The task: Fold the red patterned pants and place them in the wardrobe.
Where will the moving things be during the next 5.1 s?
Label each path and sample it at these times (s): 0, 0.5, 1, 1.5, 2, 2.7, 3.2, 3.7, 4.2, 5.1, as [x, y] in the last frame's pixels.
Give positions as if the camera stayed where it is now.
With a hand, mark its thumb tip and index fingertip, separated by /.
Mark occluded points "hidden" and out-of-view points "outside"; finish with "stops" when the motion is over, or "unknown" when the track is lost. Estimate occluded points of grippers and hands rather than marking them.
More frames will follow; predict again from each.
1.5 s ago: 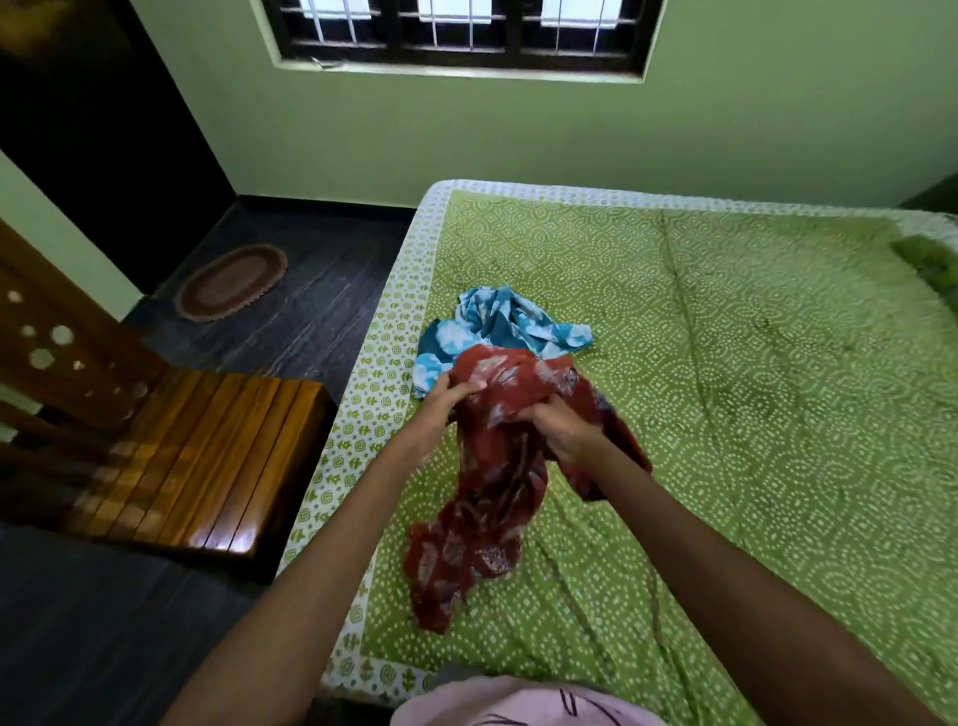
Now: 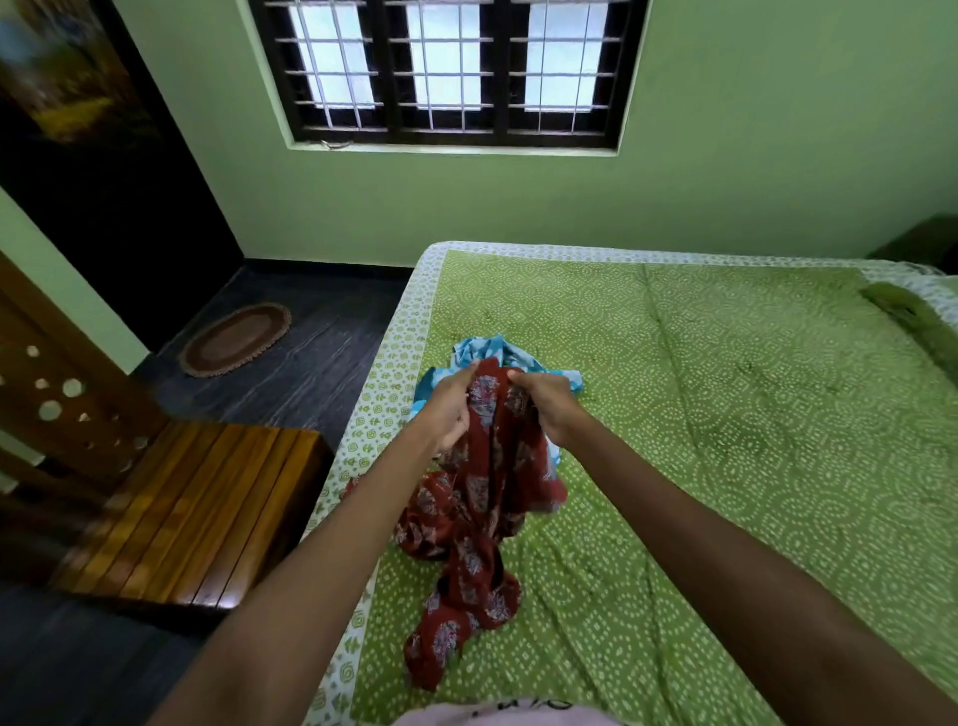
red patterned garment: [482, 494] [468, 442] [471, 427] [468, 415] [484, 424] [482, 393] [505, 316] [517, 342] [509, 376] [510, 418]
left hand: [474, 363]/[500, 380] [322, 316]/[338, 338] [360, 317]/[373, 320] [328, 305]/[338, 311] [341, 307]/[346, 316] [342, 275]/[345, 279] [350, 149]/[349, 153] [358, 196]/[358, 199] [357, 274]/[346, 249] [509, 256]/[536, 257]
right hand: [506, 373]/[503, 382] [644, 345]/[634, 341] [593, 327]/[589, 331] [620, 314]/[613, 315] [629, 311]/[622, 315] [648, 275]/[642, 277] [710, 168]/[697, 166] [693, 210]/[682, 212] [676, 286]/[659, 273] [527, 260]/[506, 261]

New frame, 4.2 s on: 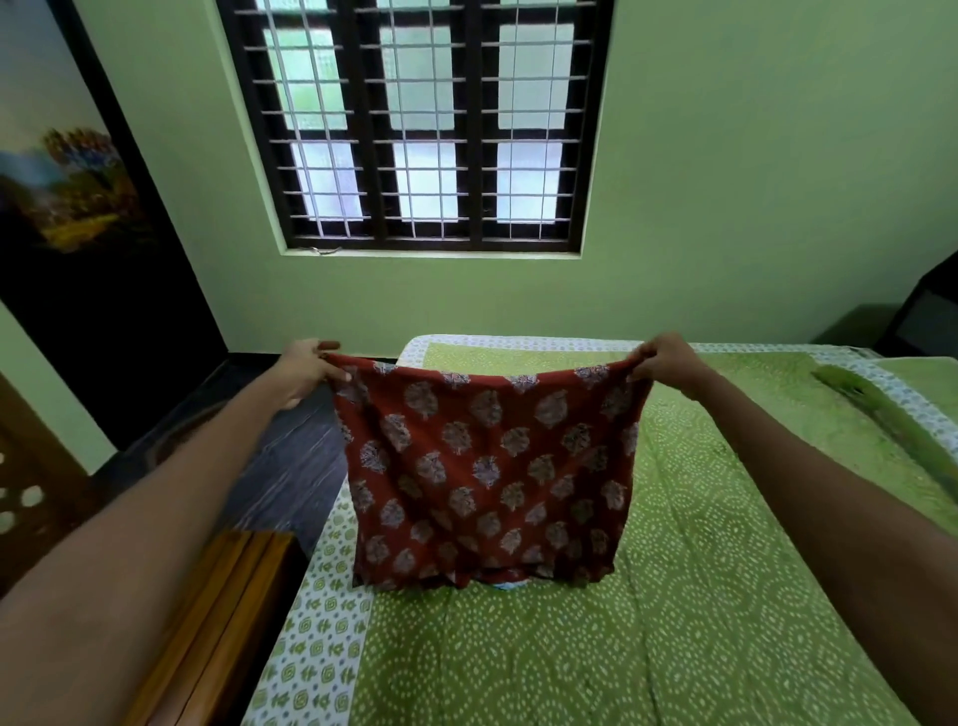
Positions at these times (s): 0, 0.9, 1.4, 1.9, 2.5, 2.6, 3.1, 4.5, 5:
red patterned garment: [489, 472] [491, 518] [497, 504] [564, 482] [842, 539] [889, 549] outside [862, 680] [845, 687]
left hand: [344, 377]/[334, 354] [485, 368]/[509, 366] [461, 337]/[477, 328] [514, 365]/[520, 350] [776, 355]/[773, 342] [832, 362]/[826, 355] [944, 343]/[933, 341] outside outside
right hand: [637, 383]/[621, 371] [501, 367]/[482, 370] [550, 462]/[551, 428] [666, 428]/[671, 420] outside outside outside outside outside

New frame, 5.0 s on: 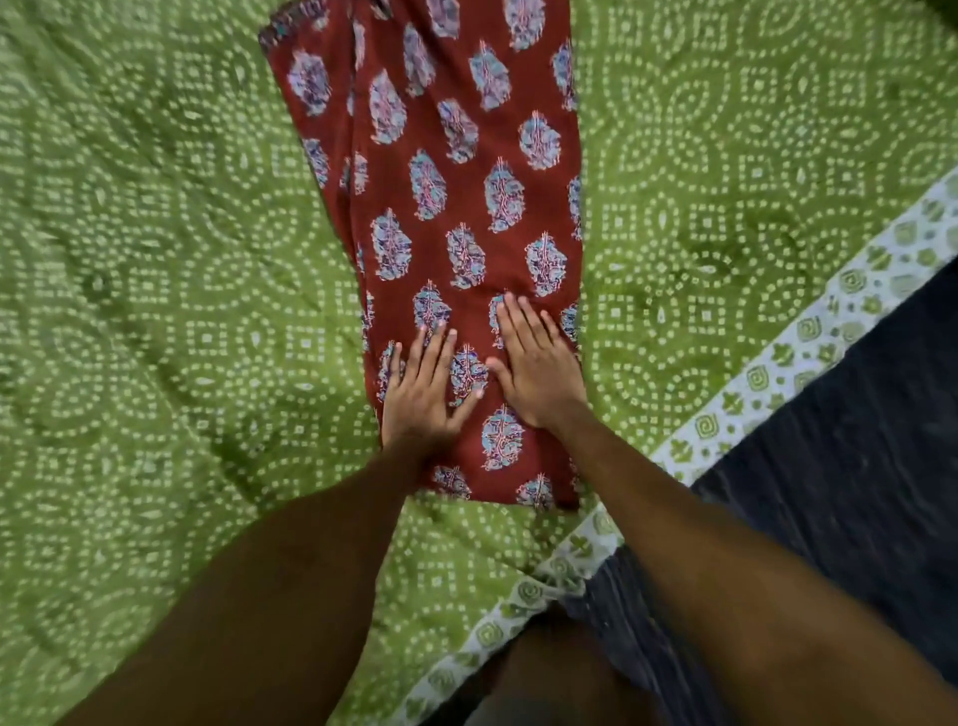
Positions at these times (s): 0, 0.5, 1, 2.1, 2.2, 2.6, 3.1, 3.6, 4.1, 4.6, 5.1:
red patterned garment: [464, 240] [466, 235] [445, 258] [467, 276] [468, 274] [463, 278] [460, 276] [454, 272] [471, 264] [432, 283] [428, 284]
left hand: [478, 387]/[449, 335] [486, 388]/[449, 332] [423, 404]/[429, 349] [372, 276]/[387, 284] [363, 255]/[379, 266] [381, 286]/[386, 275] [311, 166]/[324, 154] [232, 165]/[242, 174] [284, 119]/[270, 124] [119, 258]/[102, 222] [122, 311]/[91, 275]
right hand: [490, 351]/[504, 299] [489, 209]/[533, 155] [482, 371]/[531, 346] [423, 340]/[429, 322] stops

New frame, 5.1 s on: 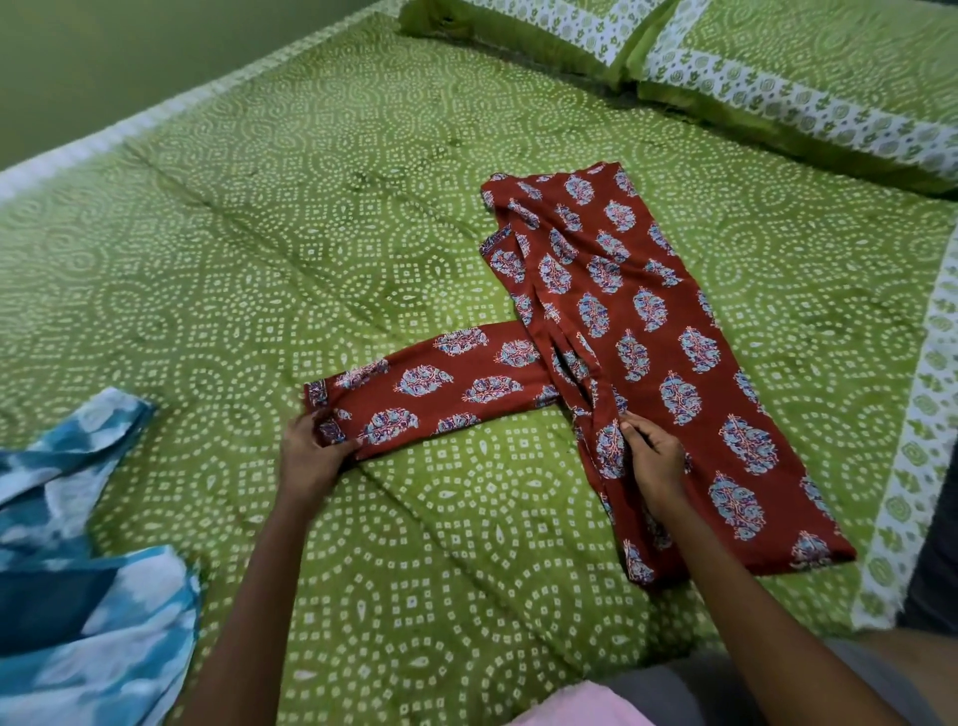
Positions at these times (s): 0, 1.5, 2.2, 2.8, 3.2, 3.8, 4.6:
left hand: [358, 444]/[326, 420] [596, 368]/[591, 378] [459, 312]/[463, 314] [391, 354]/[390, 351] [354, 432]/[327, 422] [329, 389]/[287, 417] [304, 414]/[295, 426]
right hand: [626, 424]/[623, 414] [635, 398]/[621, 400] [632, 401]/[623, 398] [627, 404]/[630, 399] [590, 396]/[631, 371] [587, 414]/[580, 400] [578, 439]/[574, 417]

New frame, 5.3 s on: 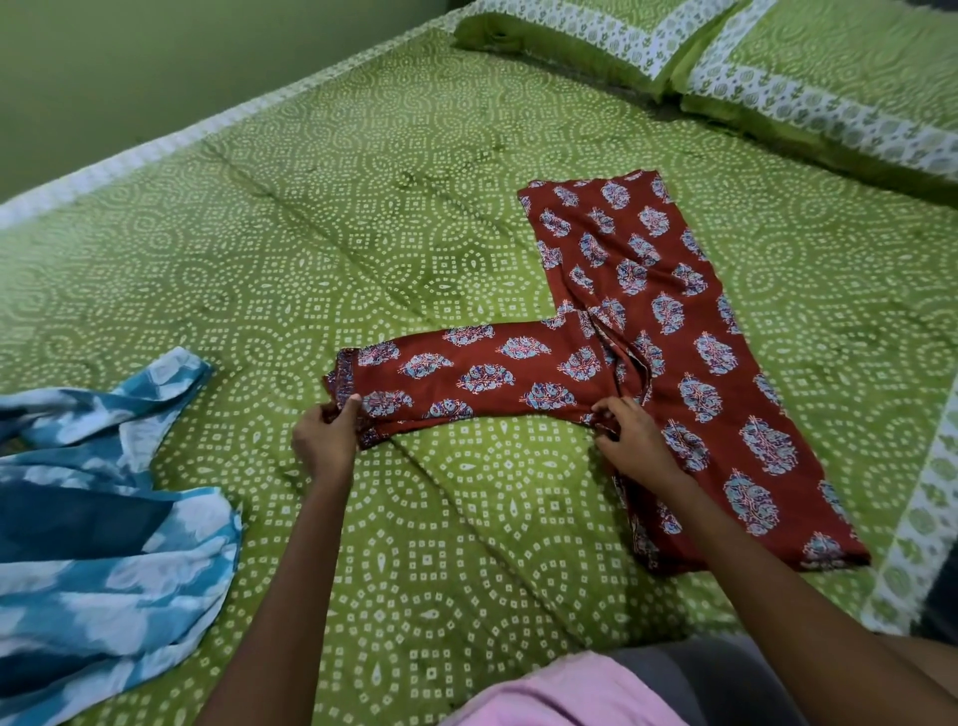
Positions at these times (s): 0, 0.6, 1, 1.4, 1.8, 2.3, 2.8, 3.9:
red patterned garment: [656, 359] [658, 356] [621, 365] [612, 361] [630, 348] [639, 351] [645, 357] [659, 373]
left hand: [353, 402]/[344, 415] [358, 366]/[342, 360] [355, 374]/[350, 376] [345, 369]/[344, 374] [337, 375]/[335, 400] [318, 398]/[315, 411] [372, 399]/[352, 376] [663, 572]/[650, 543]
right hand: [602, 441]/[593, 413] [608, 372]/[604, 377] [588, 322]/[569, 309] [577, 302]/[571, 307] [538, 341]/[569, 315] [484, 369]/[511, 333] [487, 395]/[475, 381] [854, 561]/[844, 537]

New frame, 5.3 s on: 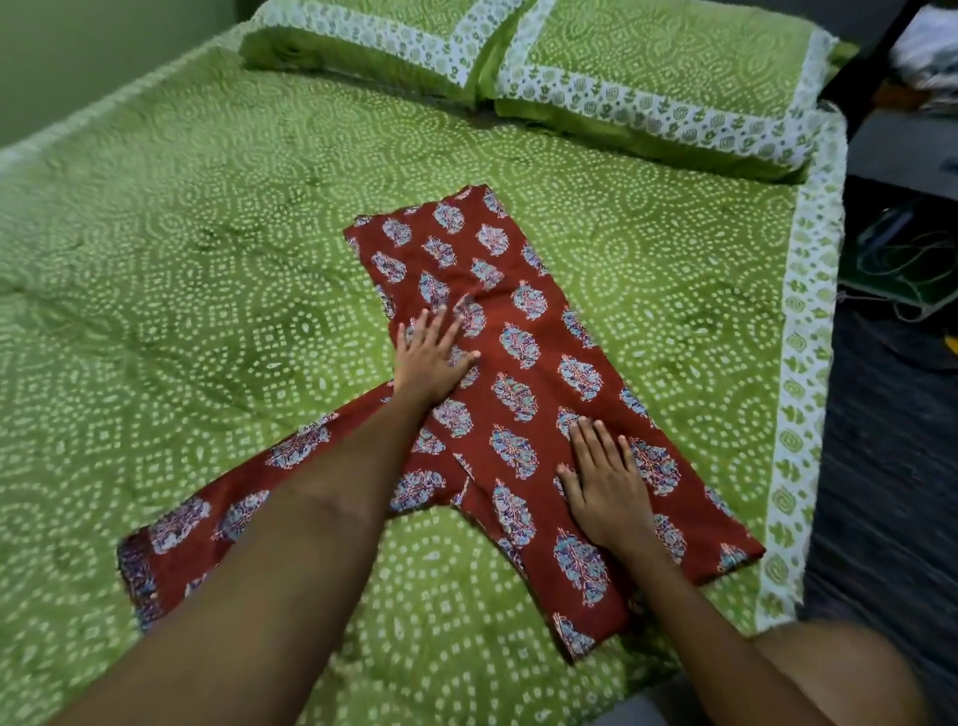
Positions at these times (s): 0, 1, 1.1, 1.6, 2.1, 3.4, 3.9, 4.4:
red patterned garment: [509, 397] [507, 420] [511, 425] [515, 416] [524, 404] stops
left hand: [477, 355]/[458, 315] [182, 528]/[176, 538] [246, 463]/[245, 469] [489, 369]/[481, 363] [464, 375]/[444, 385] [500, 490]/[493, 493] [516, 478]/[514, 474] [536, 484]/[526, 477]
right hand: [563, 468]/[579, 434] [560, 507]/[582, 463] [531, 520]/[552, 466] [605, 407]/[582, 420] [654, 374]/[662, 373] [666, 375]/[688, 371] [603, 420]/[571, 382] [585, 431]/[569, 392]

